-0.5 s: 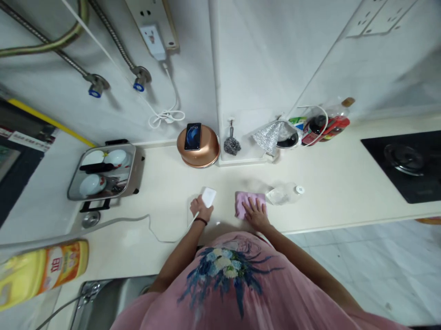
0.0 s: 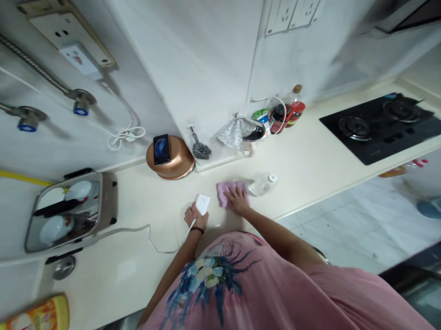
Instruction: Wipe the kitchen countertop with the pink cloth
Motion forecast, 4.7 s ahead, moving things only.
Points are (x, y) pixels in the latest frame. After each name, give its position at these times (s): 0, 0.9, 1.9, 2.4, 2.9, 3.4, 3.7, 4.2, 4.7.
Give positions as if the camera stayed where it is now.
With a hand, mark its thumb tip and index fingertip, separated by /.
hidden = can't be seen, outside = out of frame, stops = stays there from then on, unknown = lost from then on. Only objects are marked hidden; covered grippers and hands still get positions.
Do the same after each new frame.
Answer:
pink cloth: (230, 193) (262, 213) (234, 206) (235, 208) (224, 201) stops
clear plastic bottle: (262, 184) (262, 184) (262, 184) (262, 184) (265, 185) (277, 192) (277, 201) (296, 180) (303, 184)
left hand: (205, 213)/(195, 204) (205, 212)/(196, 204) (211, 212)/(199, 198) (232, 219)/(238, 209) (227, 202)/(223, 201) (227, 204)/(224, 195) stops
right hand: (230, 202)/(225, 193) (258, 223)/(257, 209) (233, 219)/(230, 205) (242, 217)/(240, 211) (255, 195)/(272, 182) (276, 195)/(273, 182) (279, 205)/(276, 195) (294, 186)/(297, 173) (301, 187)/(303, 176)

